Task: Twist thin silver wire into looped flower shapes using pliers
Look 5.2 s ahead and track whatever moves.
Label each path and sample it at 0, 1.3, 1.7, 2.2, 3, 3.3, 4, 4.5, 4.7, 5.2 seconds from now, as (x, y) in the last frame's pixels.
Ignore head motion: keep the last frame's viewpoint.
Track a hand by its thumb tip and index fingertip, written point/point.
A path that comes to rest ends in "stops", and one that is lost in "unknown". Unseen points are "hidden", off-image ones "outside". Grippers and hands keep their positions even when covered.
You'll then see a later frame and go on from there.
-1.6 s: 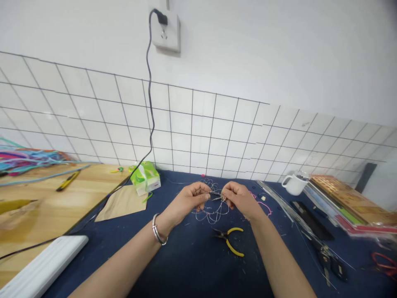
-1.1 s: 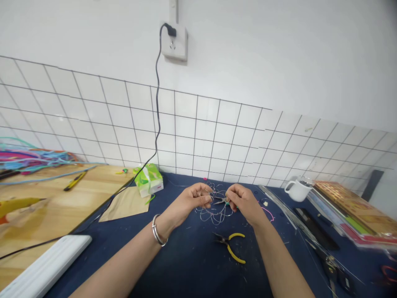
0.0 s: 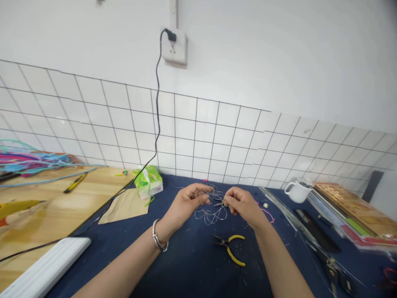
silver wire flower: (212, 209) (207, 199) (205, 203) (205, 204) (205, 223) (200, 224) (198, 222) (201, 221) (201, 221) (197, 216)
left hand: (208, 195)/(212, 189) (201, 186)/(205, 184) (203, 188)/(207, 193) (203, 188)/(206, 192) (201, 205)/(205, 206) (196, 215)/(199, 212) (196, 221)/(198, 215) (195, 219)/(196, 211) (196, 222)/(199, 220) (195, 217)/(198, 212)
right hand: (228, 198)/(226, 201) (220, 200)/(219, 200) (216, 204)/(217, 194) (216, 202)/(216, 191) (212, 209)/(210, 215) (209, 215)/(208, 220) (206, 216)/(204, 221) (210, 213)/(212, 215) (211, 214)/(212, 213) (206, 221)/(202, 216)

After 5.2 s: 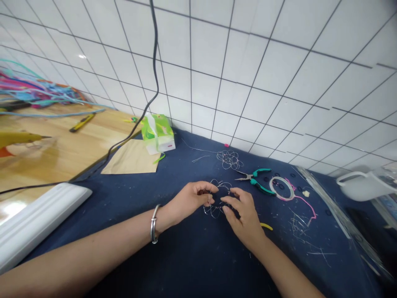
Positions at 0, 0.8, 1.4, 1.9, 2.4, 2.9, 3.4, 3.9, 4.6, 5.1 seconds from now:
silver wire flower: (218, 199) (213, 195) (214, 196) (212, 193) (208, 198) (209, 203) (210, 201) (206, 201) stops
silver wire flower: (229, 159) (229, 159) (229, 159) (229, 159) (229, 159) (229, 159) (227, 158) (225, 164) (230, 244) (223, 235)
left hand: (213, 198)/(218, 191) (206, 190)/(217, 183) (209, 202)/(219, 185) (201, 184)/(208, 179) (203, 203)/(204, 203) (209, 219)/(220, 193) (209, 218)/(219, 192) (199, 179)/(204, 168) (215, 254)/(220, 241) (211, 235)/(213, 229)
right hand: (229, 208)/(224, 199) (224, 215)/(217, 208) (226, 215)/(219, 207) (239, 201)/(231, 191) (235, 205)/(227, 199) (246, 189)/(240, 186) (236, 153)/(239, 151) (238, 154)/(237, 155) (251, 252)/(252, 232) (242, 236)/(239, 229)

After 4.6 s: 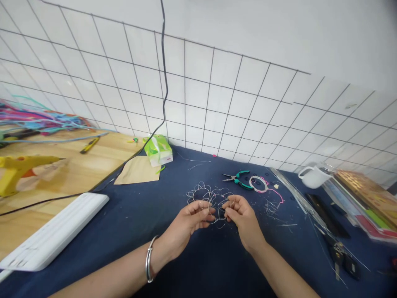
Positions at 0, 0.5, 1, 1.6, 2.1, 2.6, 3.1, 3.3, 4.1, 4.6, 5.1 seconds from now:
silver wire flower: (218, 209) (214, 208) (213, 211) (211, 212) (211, 213) (211, 212) (212, 213) (213, 215) (212, 219) (210, 209) (209, 211)
left hand: (209, 210)/(211, 206) (205, 208)/(207, 206) (204, 209)/(202, 209) (203, 206)/(200, 208) (202, 207)/(200, 208) (202, 207)/(200, 208) (202, 212)/(202, 207) (202, 218)/(206, 210) (205, 215)/(204, 205) (202, 210)/(202, 202) (202, 211)/(201, 203)
right hand: (229, 209)/(230, 200) (225, 207)/(224, 205) (223, 210)/(223, 205) (221, 213)/(223, 203) (221, 214)/(221, 202) (223, 211)/(222, 203) (224, 215)/(224, 203) (225, 215)/(224, 205) (226, 218)/(219, 213) (228, 213)/(224, 207) (221, 225)/(219, 226)

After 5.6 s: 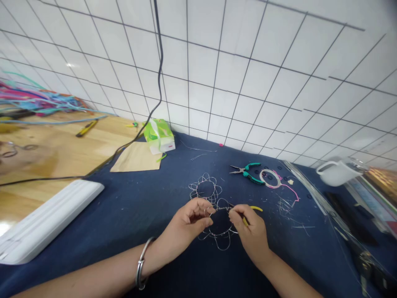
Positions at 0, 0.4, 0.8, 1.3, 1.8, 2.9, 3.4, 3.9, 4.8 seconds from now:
silver wire flower: (220, 223) (221, 229) (222, 229) (221, 225) (215, 216) (203, 181) (203, 182) stops
left hand: (212, 220)/(212, 211) (212, 222)/(215, 210) (213, 222)/(215, 211) (212, 217)/(213, 203) (209, 207)/(208, 204) (197, 175)/(201, 174) (197, 175)/(200, 175) (195, 177)/(198, 177) (195, 179)/(198, 170)
right hand: (233, 214)/(232, 216) (231, 211)/(227, 211) (232, 211)/(231, 213) (233, 210)/(232, 210) (228, 208)/(225, 202) (213, 175)/(211, 172) (211, 177)/(210, 175) (213, 178)/(212, 178) (214, 180)/(213, 178)

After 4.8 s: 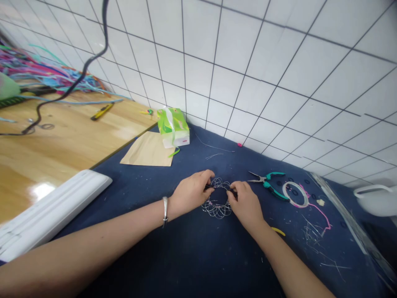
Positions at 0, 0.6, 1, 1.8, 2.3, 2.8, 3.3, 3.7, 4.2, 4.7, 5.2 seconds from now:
silver wire flower: (218, 197) (220, 199) (220, 198) (221, 198) (219, 199) (220, 198) (224, 194) (232, 191) (226, 195) (224, 210) (219, 201)
left hand: (211, 189)/(215, 178) (212, 189)/(214, 185) (213, 189)/(214, 184) (213, 188)/(214, 183) (213, 188)/(215, 185) (215, 185)/(217, 183) (211, 171)/(217, 172) (224, 195)/(222, 182) (219, 195)/(224, 177) (219, 202)/(228, 182) (214, 193)/(220, 180)
right hand: (232, 192)/(231, 189) (232, 194)/(233, 187) (223, 206)/(231, 183) (226, 205)/(233, 181) (235, 196)/(233, 187) (238, 191)/(235, 193) (248, 186)/(244, 191) (255, 186)/(250, 191) (244, 189)/(243, 187) (236, 198)/(231, 200) (231, 193)/(228, 196)

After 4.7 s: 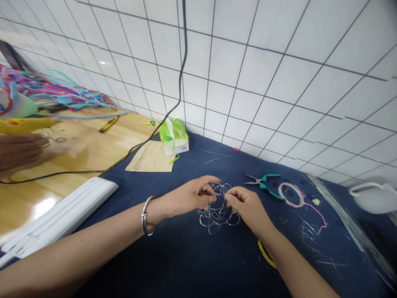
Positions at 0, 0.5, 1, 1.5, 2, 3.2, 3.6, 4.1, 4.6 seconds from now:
silver wire flower: (219, 208) (215, 201) (215, 196) (215, 197) (214, 197) (214, 198) (216, 199) (216, 200) (218, 202)
left hand: (214, 200)/(222, 182) (211, 193)/(216, 182) (209, 190)/(214, 181) (207, 189)/(212, 183) (208, 190)/(213, 184) (209, 190)/(212, 183) (213, 197)/(221, 188) (213, 211)/(223, 194) (215, 211)/(226, 195)
right hand: (229, 196)/(226, 199) (226, 193)/(224, 196) (226, 194)/(225, 189) (225, 197)/(224, 188) (224, 197)/(222, 186) (233, 197)/(229, 194) (228, 199)/(223, 194) (228, 200)/(224, 195) (229, 201)/(227, 196)

